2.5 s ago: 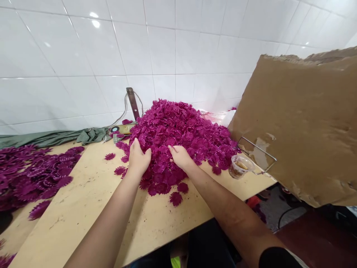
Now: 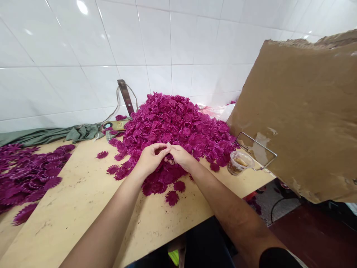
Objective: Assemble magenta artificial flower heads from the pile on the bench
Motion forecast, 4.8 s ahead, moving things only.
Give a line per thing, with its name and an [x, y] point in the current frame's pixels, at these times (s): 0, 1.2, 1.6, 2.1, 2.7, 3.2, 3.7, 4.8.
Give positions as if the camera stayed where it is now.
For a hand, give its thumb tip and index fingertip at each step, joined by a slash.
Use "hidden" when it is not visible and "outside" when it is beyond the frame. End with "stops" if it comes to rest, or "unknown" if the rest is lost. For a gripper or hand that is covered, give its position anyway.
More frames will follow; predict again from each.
stack of magenta fabric petals: [168, 150] [171, 151] [173, 158] [174, 150] [174, 154] [172, 153] [175, 157] [177, 155]
left hand: [170, 149]/[169, 148] [172, 151]/[173, 148] [154, 139]/[154, 140] [177, 153]/[175, 150] [150, 150]/[152, 139] [172, 150]/[170, 150] [141, 147]/[138, 136] [169, 140]/[167, 143]
right hand: [166, 144]/[162, 154] [170, 147]/[169, 155] [172, 157]/[173, 161] [171, 147]/[174, 157] [172, 153]/[174, 159] [171, 152]/[174, 159] [174, 157]/[174, 160] [176, 154]/[180, 160]

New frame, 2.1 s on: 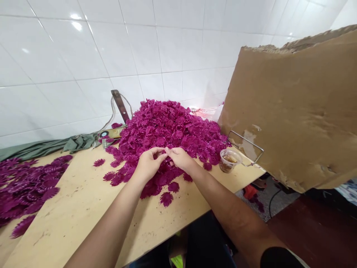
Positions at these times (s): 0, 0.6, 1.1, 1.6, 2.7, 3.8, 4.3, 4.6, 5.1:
stack of magenta fabric petals: [166, 153] [167, 157] [163, 155] [167, 159] [169, 157] [167, 157] [164, 157] [160, 158] [150, 162]
left hand: [168, 155]/[167, 153] [144, 154]/[145, 144] [164, 152]/[162, 153] [135, 152]/[132, 142] [160, 144]/[159, 146] [173, 159]/[169, 157] [169, 157]/[165, 162] [164, 156]/[161, 160] [153, 157]/[148, 167]
right hand: [164, 150]/[167, 159] [165, 156]/[167, 161] [163, 154]/[166, 161] [166, 160]/[167, 162] [168, 156]/[172, 162] [170, 154]/[172, 153] [169, 156]/[167, 157] [169, 148]/[168, 150] [168, 145]/[170, 144]

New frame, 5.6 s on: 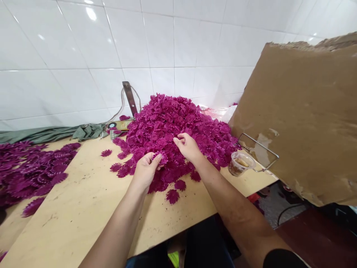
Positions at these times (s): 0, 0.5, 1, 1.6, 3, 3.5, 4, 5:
stack of magenta fabric petals: [162, 158] [160, 154] [153, 158] [155, 155] [168, 156] [170, 155] [172, 158] [173, 158]
left hand: [167, 154]/[160, 160] [166, 153]/[162, 157] [160, 157]/[152, 164] [161, 153]/[155, 161] [143, 147]/[142, 139] [170, 155]/[169, 155] [149, 148]/[150, 141] [168, 157]/[170, 155]
right hand: [172, 140]/[175, 137] [159, 150]/[155, 151] [169, 140]/[169, 134] [155, 160]/[153, 155] [165, 158]/[167, 154] [166, 154]/[171, 160] [171, 157]/[171, 159] [173, 156]/[176, 164]

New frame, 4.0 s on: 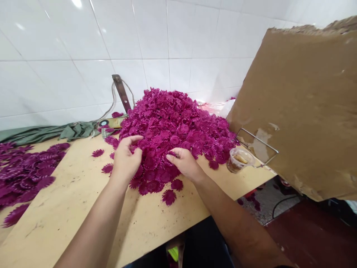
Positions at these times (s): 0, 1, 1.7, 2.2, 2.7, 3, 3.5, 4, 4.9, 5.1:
stack of magenta fabric petals: [167, 156] [168, 156] [169, 163] [168, 156] [174, 158] [177, 154] [173, 154] [179, 156] stops
left hand: [142, 147]/[143, 139] [163, 156]/[165, 153] [140, 146]/[138, 140] [162, 150]/[164, 149] [154, 144]/[153, 144] [154, 150]/[160, 142] [170, 150]/[167, 152] [147, 147]/[147, 135] [145, 141]/[144, 139] [147, 148]/[150, 138]
right hand: [166, 156]/[167, 158] [169, 154]/[171, 163] [166, 164]/[164, 162] [168, 154]/[175, 163] [171, 158]/[173, 160] [175, 154]/[178, 159] [173, 153]/[179, 163] [175, 156]/[179, 160] [179, 154]/[184, 164] [178, 157]/[180, 158]

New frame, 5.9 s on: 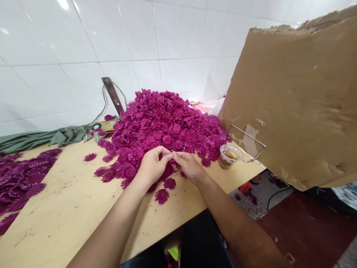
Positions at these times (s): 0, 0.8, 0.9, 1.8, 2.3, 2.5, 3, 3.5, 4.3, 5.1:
stack of magenta fabric petals: [172, 156] [169, 155] [174, 159] [170, 153] [170, 153] [174, 156] [175, 149] hidden hidden hidden
left hand: [172, 154]/[171, 158] [148, 142]/[149, 145] [134, 136]/[134, 138] [165, 148]/[166, 153] [170, 152]/[170, 155] [144, 142]/[146, 143] [133, 141]/[137, 138] [63, 170]/[66, 164] [99, 155]/[109, 158] [168, 189]/[168, 195]
right hand: [172, 152]/[176, 163] [167, 155]/[176, 162] [170, 157]/[177, 162] [171, 150]/[176, 158] [170, 150]/[176, 159] [171, 154]/[178, 162] [172, 151]/[176, 154] [179, 143]/[182, 134] [135, 157]/[139, 154] [231, 155]/[229, 155]

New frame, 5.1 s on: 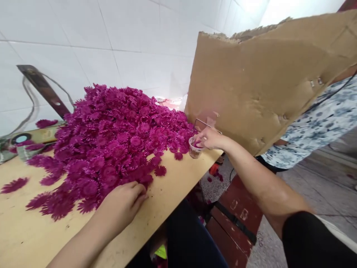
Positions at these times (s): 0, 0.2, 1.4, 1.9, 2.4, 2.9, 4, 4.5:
stack of magenta fabric petals: hidden hidden [117, 155] [122, 158] [114, 143] [137, 141] [126, 153] [131, 156]
left hand: [144, 193]/[144, 199] [144, 184]/[145, 180] [116, 161]/[117, 153] [121, 160]/[125, 154] [99, 136]/[105, 142] [66, 151]/[68, 145] [121, 151]/[124, 155] [73, 138]/[79, 140]
right hand: [198, 145]/[197, 146] [199, 150]/[196, 152] [116, 149]/[123, 158] [120, 154]/[122, 164] [116, 146]/[106, 151] [135, 143]/[132, 143] [123, 150]/[127, 158] [128, 154]/[129, 158]

